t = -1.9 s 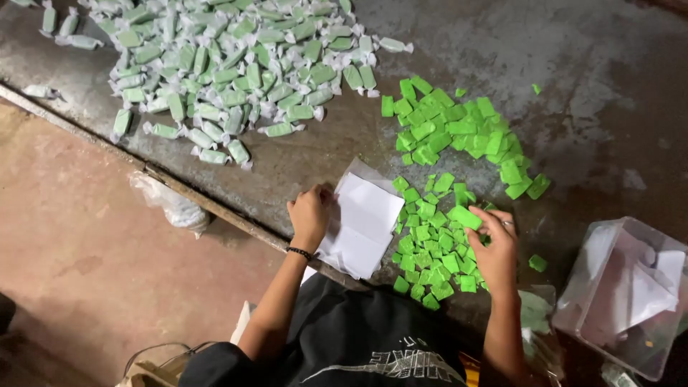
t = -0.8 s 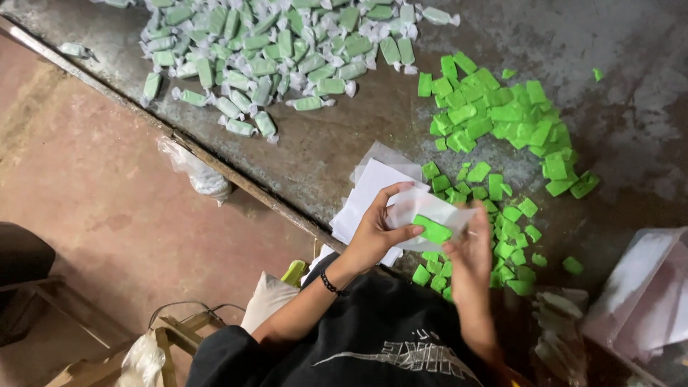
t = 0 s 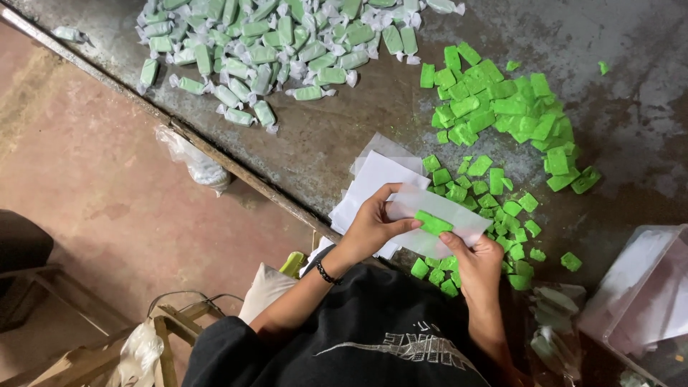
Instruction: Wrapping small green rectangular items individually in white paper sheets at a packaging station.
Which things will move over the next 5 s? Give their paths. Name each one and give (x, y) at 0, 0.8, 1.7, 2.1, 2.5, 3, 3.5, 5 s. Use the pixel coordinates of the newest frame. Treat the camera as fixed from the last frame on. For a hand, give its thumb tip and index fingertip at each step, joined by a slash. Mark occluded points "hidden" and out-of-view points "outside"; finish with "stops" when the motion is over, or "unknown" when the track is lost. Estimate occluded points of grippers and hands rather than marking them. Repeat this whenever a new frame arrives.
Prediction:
green rectangular candy: (433, 224) (450, 220) (454, 227) (440, 239) (446, 225) (447, 237) hidden hidden
white paper wrapper: (436, 220) (443, 212) (451, 224) (444, 240) (441, 224) (445, 238) hidden hidden
white paper wrapper: hidden hidden hidden hidden hidden hidden (392, 195) (420, 197)
left hand: (420, 225)/(416, 191) (385, 202)/(387, 174) (449, 227)/(435, 168) (440, 248)/(446, 235) (434, 234)/(445, 210) (445, 249)/(432, 243) (382, 175)/(361, 163) (409, 193)/(408, 192)
right hand: (442, 233)/(446, 231) (456, 226)/(463, 220) (456, 235)/(499, 193) (452, 244)/(454, 238) (465, 227)/(465, 220) (450, 227)/(459, 222) (476, 188)/(481, 163) (438, 216)/(449, 201)

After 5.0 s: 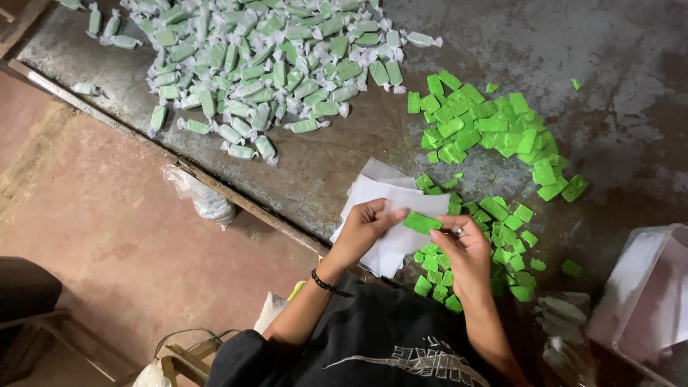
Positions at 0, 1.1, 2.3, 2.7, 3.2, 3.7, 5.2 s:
green rectangular candy: (421, 223) (442, 228) (423, 238) (425, 237) (435, 237) (431, 237) (429, 252)
white paper wrapper: (413, 216) (368, 208) (429, 235) (428, 236) (434, 236) (435, 240) (430, 251)
left hand: (402, 213)/(402, 212) (336, 194)/(331, 197) (420, 240)/(417, 207) (423, 241)/(418, 210) (391, 238)/(403, 196) (419, 240)/(412, 235) (429, 250)/(430, 243)
right hand: (432, 233)/(440, 218) (452, 239)/(459, 226) (440, 240)/(436, 234) (434, 242)/(435, 231) (446, 242)/(444, 230) (454, 244)/(460, 222) (439, 250)/(439, 246)

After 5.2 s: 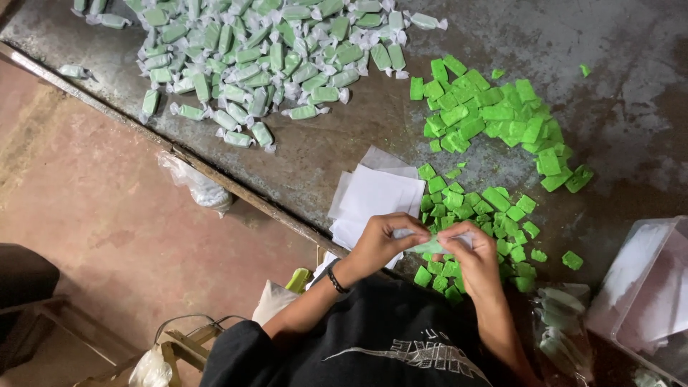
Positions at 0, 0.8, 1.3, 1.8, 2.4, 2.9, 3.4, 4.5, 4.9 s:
green rectangular candy: (496, 199) (496, 199) (496, 199) (496, 199) (496, 199) (413, 216) (414, 220) (426, 219) (422, 225)
white paper wrapper: hidden hidden hidden hidden (383, 204) (385, 196) (414, 220) (426, 219) (422, 221)
left hand: (431, 243)/(432, 236) (419, 233)/(421, 243) (427, 246)/(416, 251) (418, 230)/(404, 244) (340, 196)/(333, 193) (375, 202)/(384, 195) (408, 220)/(405, 202) (366, 203)/(361, 163) (413, 220)/(400, 217)
right hand: (440, 242)/(441, 238) (459, 233)/(463, 235) (454, 226)/(462, 231) (444, 236)/(454, 238) (495, 214)/(508, 205) (420, 221)/(423, 213) (433, 223)/(447, 205) (439, 227)/(440, 217) (434, 235)/(433, 208)

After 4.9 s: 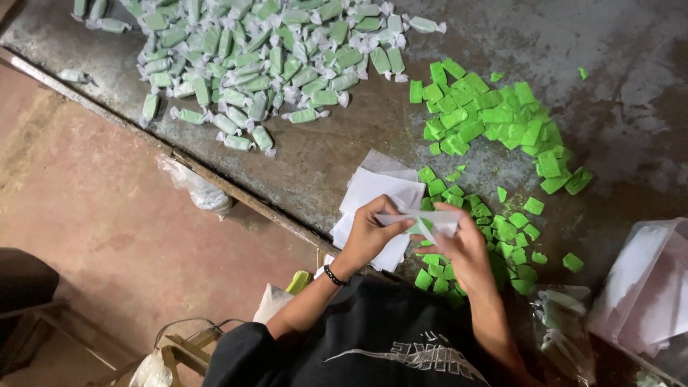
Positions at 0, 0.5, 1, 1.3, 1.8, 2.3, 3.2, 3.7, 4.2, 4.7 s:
green rectangular candy: (421, 227) (425, 230) (427, 245) (427, 240) (432, 234) (425, 242) hidden hidden hidden hidden
white paper wrapper: (421, 223) (427, 224) (429, 241) (426, 239) (431, 233) (424, 241) hidden hidden hidden hidden
green rectangular candy: hidden hidden hidden hidden hidden hidden hidden (441, 178) (413, 192) (393, 189)
white paper wrapper: hidden hidden hidden hidden hidden hidden (375, 200) (384, 196) (409, 194) (394, 189)
left hand: (413, 222)/(400, 219) (419, 226)/(403, 184) (418, 242)/(426, 236) (423, 241)/(423, 234) (420, 239)/(419, 235) (419, 252)/(404, 247) (339, 190)/(336, 193) (373, 194)/(379, 195) (404, 196)/(403, 190) (385, 195)/(385, 194)
right hand: (433, 237)/(432, 210) (432, 231)/(468, 196) (435, 246)/(437, 237) (432, 248)/(438, 240) (453, 229)/(457, 229) (433, 229)/(443, 232) (490, 166)/(484, 168) (450, 188)/(461, 175) (513, 210)/(523, 202) (485, 224)/(482, 224)

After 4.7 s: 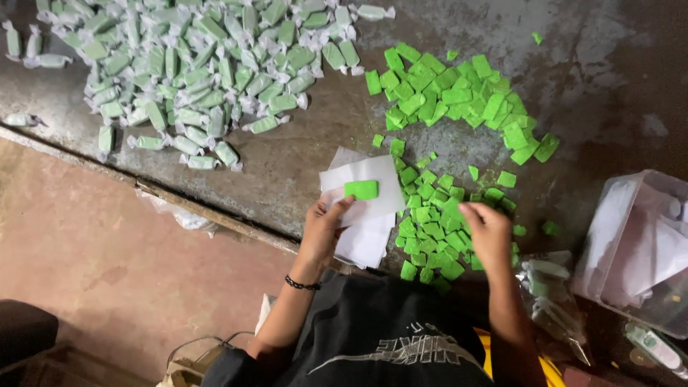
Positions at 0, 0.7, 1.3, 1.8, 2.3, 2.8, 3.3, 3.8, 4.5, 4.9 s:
green rectangular candy: (361, 190) (401, 216) (399, 225) (397, 228) (400, 232) (404, 227) (400, 225) (414, 244) (415, 243) (407, 234)
white paper wrapper: (362, 190) (394, 217) (399, 221) (399, 228) (402, 233) (415, 228) (396, 220) (411, 242) (413, 244) (407, 234)
left hand: (354, 197)/(355, 196) (398, 223)/(393, 215) (390, 223)/(389, 217) (397, 234)/(389, 209) (388, 232)/(383, 206) (402, 241)/(397, 238) (386, 227)/(367, 197) (407, 262)/(401, 241) (403, 253)/(404, 244) (396, 243)/(396, 227)
right hand: (461, 209)/(459, 208) (398, 222)/(400, 217) (407, 231)/(411, 224) (411, 227)/(413, 233) (409, 234)/(408, 228) (411, 235)/(408, 228) (428, 219)/(435, 217) (419, 230)/(419, 219) (425, 238)/(421, 230) (425, 236)/(420, 229)

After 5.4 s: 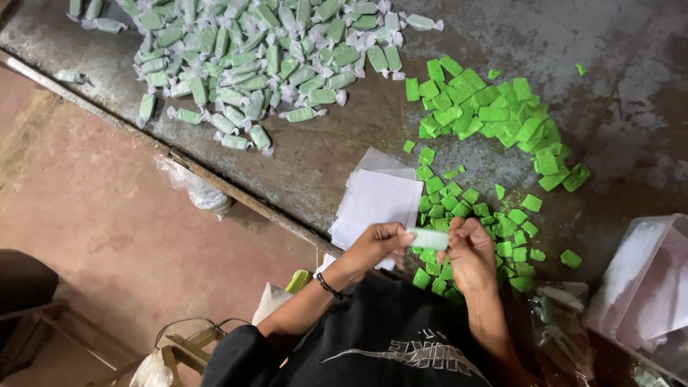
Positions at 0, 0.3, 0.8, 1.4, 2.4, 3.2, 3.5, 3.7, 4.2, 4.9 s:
green rectangular candy: hidden (463, 227) (461, 230) (437, 220) (422, 226) (433, 228) (430, 230) (431, 231) (429, 227) (426, 228)
white paper wrapper: hidden hidden (384, 202) (378, 198) (423, 222) (432, 225) (436, 227) (436, 225) (432, 226) (425, 223)
left hand: (414, 237)/(410, 246) (411, 251)/(408, 259) (362, 193)/(348, 188) (353, 191)/(341, 189) (417, 227)/(406, 203) (375, 204)/(372, 170) (423, 243)/(429, 227) (427, 244)/(425, 240) (424, 230)/(416, 228) (417, 244)/(388, 182)
right hand: (450, 234)/(458, 236) (436, 236)/(443, 236) (457, 236)/(472, 231) (442, 231)/(447, 220) (425, 236)/(437, 216) (435, 236)/(441, 222) (436, 236)/(441, 223) (430, 240)/(434, 230) (440, 234)/(447, 235) (433, 238)/(467, 193)

